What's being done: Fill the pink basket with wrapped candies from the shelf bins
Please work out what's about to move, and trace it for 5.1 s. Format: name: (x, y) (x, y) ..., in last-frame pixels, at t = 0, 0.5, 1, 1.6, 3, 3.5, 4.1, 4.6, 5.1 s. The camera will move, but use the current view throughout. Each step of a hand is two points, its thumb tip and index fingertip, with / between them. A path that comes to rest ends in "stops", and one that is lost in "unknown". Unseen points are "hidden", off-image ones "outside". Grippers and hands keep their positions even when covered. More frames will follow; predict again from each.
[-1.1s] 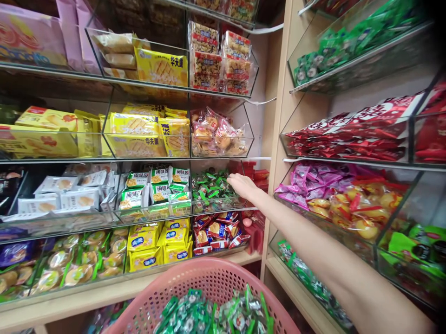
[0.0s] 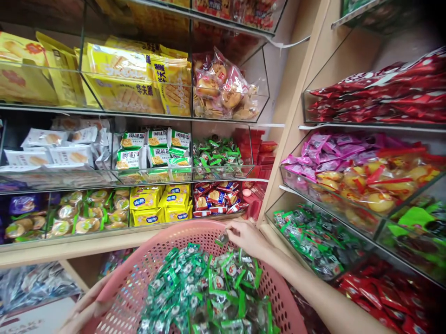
pink perforated plastic basket: hidden (196, 265) (197, 265) (196, 259) (201, 297) (201, 294) (202, 276) (197, 267) (197, 268)
green-edged wrapped candy: hidden hidden hidden hidden (224, 220) (243, 275) hidden hidden hidden
right hand: (230, 230)/(226, 236) (229, 230)/(224, 235) (229, 227)/(224, 227) (231, 230)/(223, 230) (223, 211)/(228, 216) (249, 284)/(252, 278) (230, 209)/(239, 214) (210, 154)/(217, 152) (218, 154)/(221, 151)

